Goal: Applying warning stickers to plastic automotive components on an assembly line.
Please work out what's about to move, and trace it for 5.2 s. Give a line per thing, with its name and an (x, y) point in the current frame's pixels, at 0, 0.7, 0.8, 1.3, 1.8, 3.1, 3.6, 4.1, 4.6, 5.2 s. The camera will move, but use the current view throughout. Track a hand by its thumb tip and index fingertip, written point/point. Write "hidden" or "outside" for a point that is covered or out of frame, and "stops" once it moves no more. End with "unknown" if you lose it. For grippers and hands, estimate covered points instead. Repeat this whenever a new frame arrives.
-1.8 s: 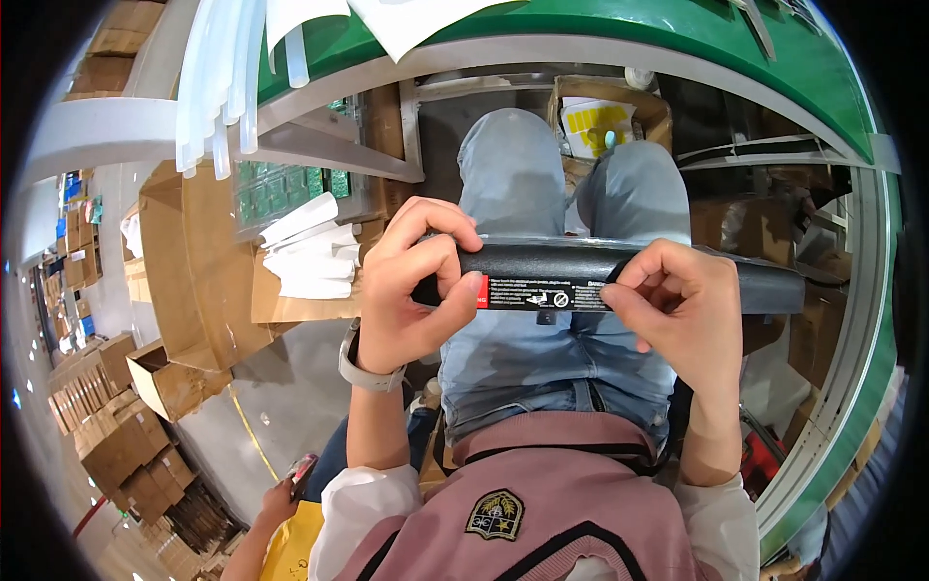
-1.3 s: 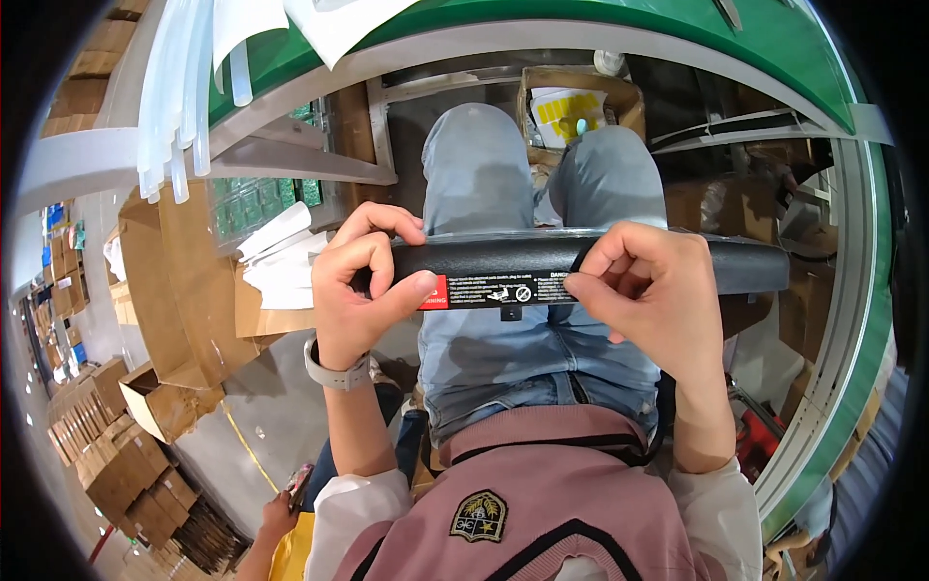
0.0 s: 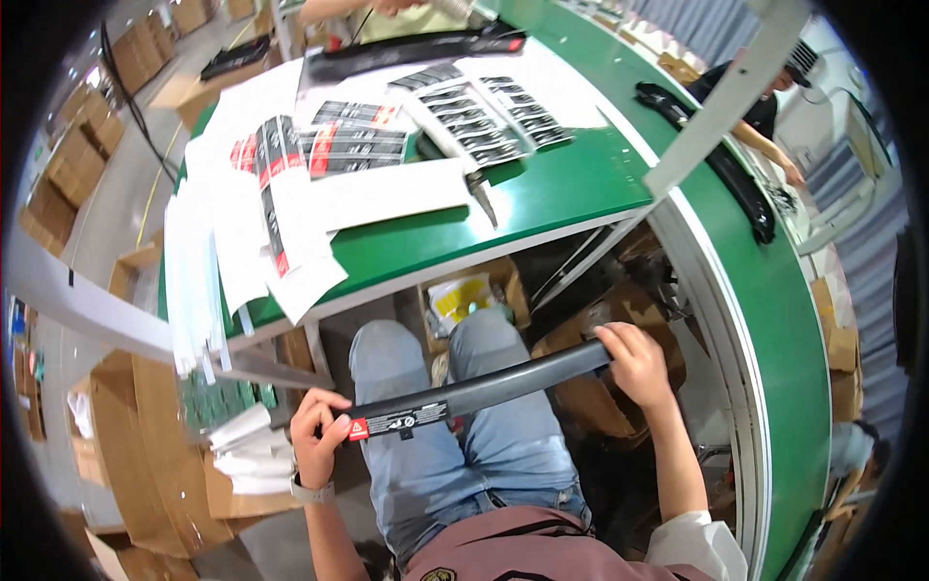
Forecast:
black plastic panel: (479, 392) (820, 329) (805, 325) (819, 338) (819, 338) (819, 338) hidden hidden hidden hidden
sheet of red and black warning stickers: (286, 196) (286, 196) (286, 196) (286, 196) (257, 181) (453, 267) (273, 172) (301, 172) stops
red and black warning sticker: hidden hidden hidden hidden hidden (447, 376) (514, 291) hidden hidden hidden
left hand: (349, 421)/(327, 436) (375, 386)/(377, 394) (386, 399)/(387, 407) (297, 328)/(297, 327) (265, 187)/(234, 179) (447, 312)/(453, 303) (248, 161)/(246, 167) (374, 514)/(367, 510) (363, 564)/(357, 561) outside
right hand: (615, 351)/(603, 329) (793, 395)/(789, 402) (784, 370)/(782, 374) (749, 264)/(754, 244) (485, 281)/(479, 273) (462, 320)/(463, 304) (568, 337)/(579, 315) (592, 493)/(610, 461) (579, 517)/(587, 482) (582, 538)/(580, 503)

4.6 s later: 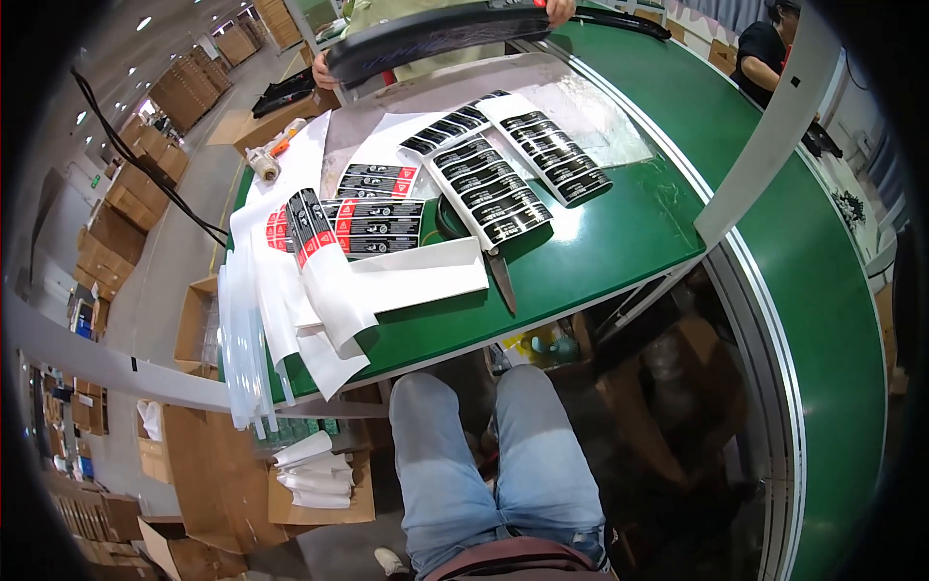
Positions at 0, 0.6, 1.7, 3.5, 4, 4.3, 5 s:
sheet of black product labels: (552, 153) (552, 153) (552, 153) (552, 153) (527, 149) (526, 192) (550, 242)
left hand: (401, 580)/(395, 577) outside (389, 573)/(383, 571) (416, 528)/(416, 522) (464, 278)/(467, 270) (464, 167)/(466, 119) (505, 255)/(497, 246)
right hand: (606, 565)/(623, 531) outside/(614, 549) (621, 579)/(605, 549) (628, 266)/(644, 207) (558, 162)/(595, 110) (597, 192)/(622, 76) (543, 248)/(530, 174)

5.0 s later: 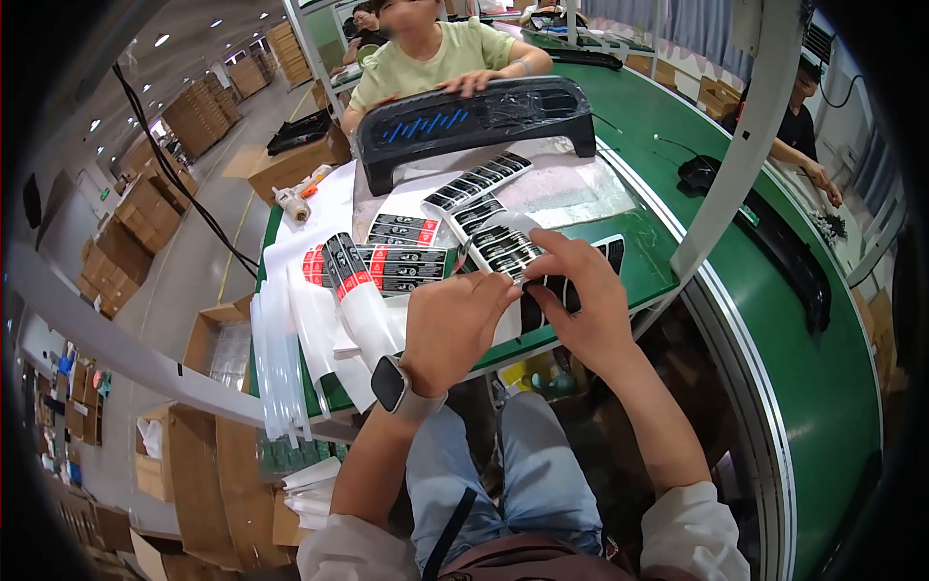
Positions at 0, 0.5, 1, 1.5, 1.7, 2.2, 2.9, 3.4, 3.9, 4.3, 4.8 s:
black plastic panel: hidden hidden hidden hidden hidden (849, 494) (836, 495) (766, 438) outside (470, 501) (486, 493)
sheet of black product labels: (544, 283) (464, 223) (462, 238) (462, 238) (462, 238) (462, 238) (462, 238) (462, 238) (462, 238) hidden hidden
red and black warning sticker: hidden hidden (525, 191) (595, 194) (607, 214) (829, 332) (850, 463) (775, 444) (718, 401) (496, 390) (491, 495)
black product label: (534, 298) (570, 259) (510, 321) (526, 303) (548, 316) hidden hidden hidden hidden hidden (573, 527)
left hand: (511, 294)/(505, 287) (437, 220)/(426, 212) (512, 313)/(502, 310) (502, 323)/(511, 306) (517, 340)/(515, 326) (510, 357)/(514, 373) (683, 433)/(682, 438) (751, 438)/(755, 416) (525, 515)/(555, 484) (437, 492)/(444, 471) (429, 495)/(432, 480)
right hand: (539, 288)/(530, 236) (580, 261)/(614, 180) (547, 305)/(565, 211) (570, 318)/(609, 249) (595, 331)/(637, 274) (774, 419)/(832, 391) (820, 506)/(849, 469) (705, 532)/(773, 491) (683, 498)/(759, 457) (556, 447)/(534, 430) (555, 497)/(558, 481)

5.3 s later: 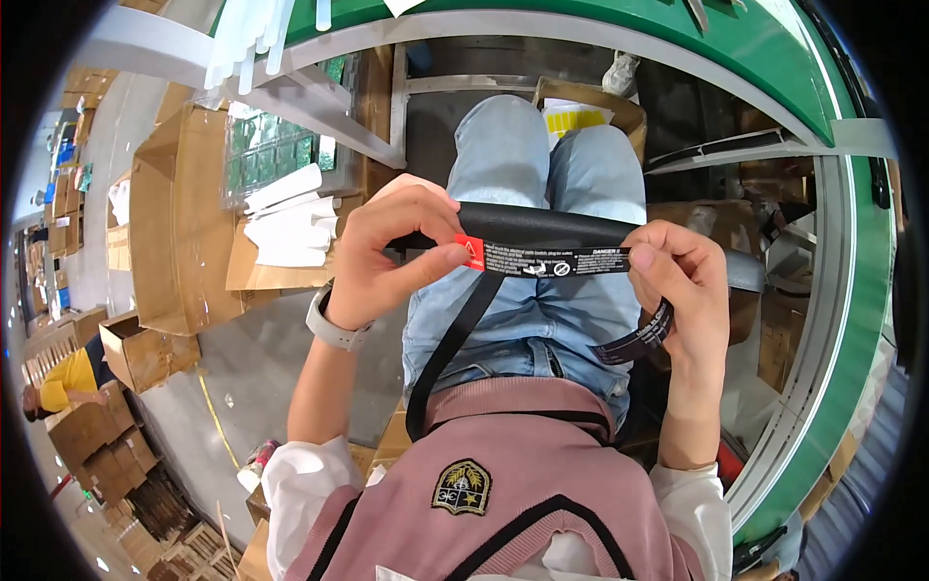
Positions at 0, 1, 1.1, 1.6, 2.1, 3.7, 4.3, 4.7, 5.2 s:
black plastic panel: (559, 232) (495, 213) (495, 213) (533, 224) (546, 230) (654, 267) (639, 268) (631, 267) (620, 264)
red and black warning sticker: (544, 260) (483, 252) (483, 252) (482, 258) (482, 258) (621, 251) (636, 254) stops
black product label: (639, 338) (563, 328) (563, 327) (561, 332) (575, 332) (700, 281) (700, 287) stops
left hand: (460, 255)/(449, 246) (417, 244)/(394, 247) (416, 241)/(391, 250) (419, 253)/(374, 261) (416, 250)/(377, 257) (680, 268)/(679, 259) (674, 274)/(681, 263) (672, 275)/(679, 263) (670, 275)/(668, 256)
right hand: (632, 251)/(620, 251) (563, 256)/(572, 262) (562, 255)/(572, 261) (562, 258)/(572, 265) (574, 256)/(593, 260) (721, 288)/(730, 272) (718, 298)/(729, 279) stops

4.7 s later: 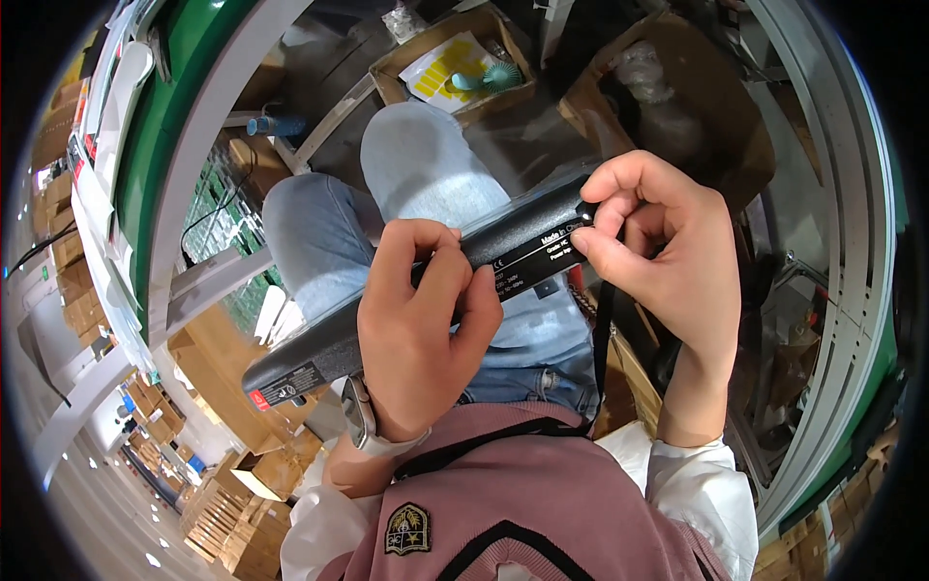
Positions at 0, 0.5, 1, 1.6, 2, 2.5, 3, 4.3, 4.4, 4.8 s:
black plastic panel: (436, 288) (440, 278) (442, 278) (439, 271) (401, 272) hidden hidden hidden hidden hidden
black plastic panel: hidden hidden hidden hidden hidden hidden hidden (423, 287) (407, 303) (411, 295)
sheet of red and black warning stickers: hidden hidden hidden hidden hidden hidden hidden (92, 175) (92, 175) (114, 141)
red and black warning sticker: (287, 386) (289, 382) (289, 381) (269, 381) (245, 388) hidden hidden hidden hidden hidden
black product label: (531, 259) (535, 262) (539, 264) (501, 268) (509, 283) hidden hidden hidden hidden hidden
left hand: (477, 274)/(464, 261) (479, 271)/(443, 264) (480, 271)/(446, 264) (476, 258)/(445, 269) (398, 307)/(385, 318) (401, 429)/(397, 432) (393, 295)/(404, 310) (292, 340)/(295, 315) (283, 339)/(279, 324) (121, 331)/(117, 318)
right hand: (587, 239)/(593, 201) (587, 240)/(600, 210) (590, 241)/(613, 222) (583, 285)/(557, 234) (615, 254)/(559, 219) unknown

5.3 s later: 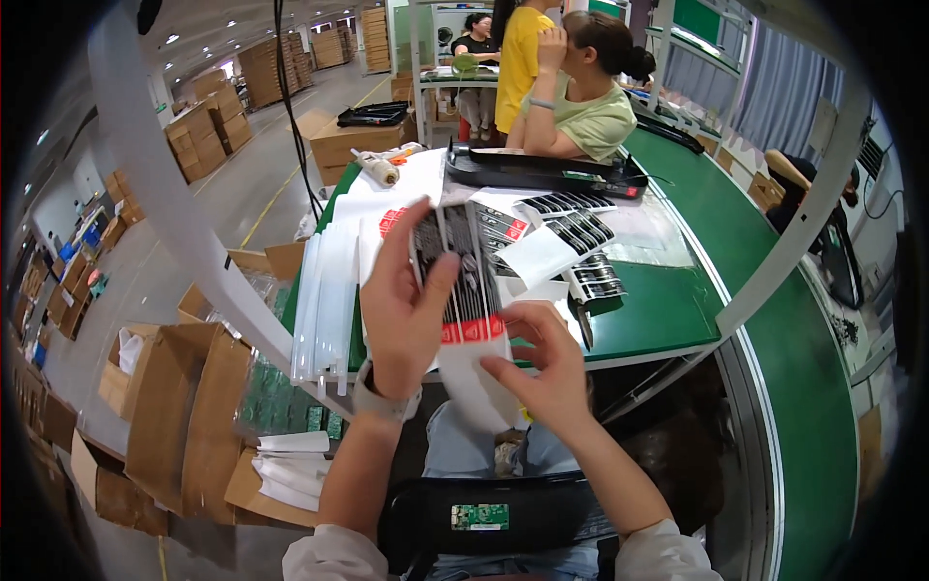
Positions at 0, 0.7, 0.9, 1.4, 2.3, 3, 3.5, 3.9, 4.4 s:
black plastic panel: (508, 516) (508, 516) (508, 516) (508, 516) (508, 516) (507, 522) (533, 478) (532, 463) (523, 461)
sheet of red and black warning stickers: (467, 312) (558, 376) (565, 382) (555, 379) (416, 255) (451, 294) (451, 294) (451, 294) hidden
red and black warning sticker: hidden hidden hidden hidden (611, 398) (607, 463) (532, 511) (492, 474) (468, 471)
left hand: (453, 260)/(422, 202) (552, 389)/(573, 355) (556, 388)/(578, 361) (550, 387)/(555, 373) (397, 194)/(378, 185) (434, 500)/(425, 491) (447, 508)/(465, 468) (444, 487)/(452, 454) (432, 466)/(419, 472)
right hand: (494, 349)/(509, 302) (579, 375)/(587, 366) (582, 387)/(591, 374) (579, 384)/(588, 376) (642, 439)/(650, 439) (642, 480)/(649, 479) (592, 495)/(599, 488) (538, 470)/(546, 467) (510, 462)/(520, 463)

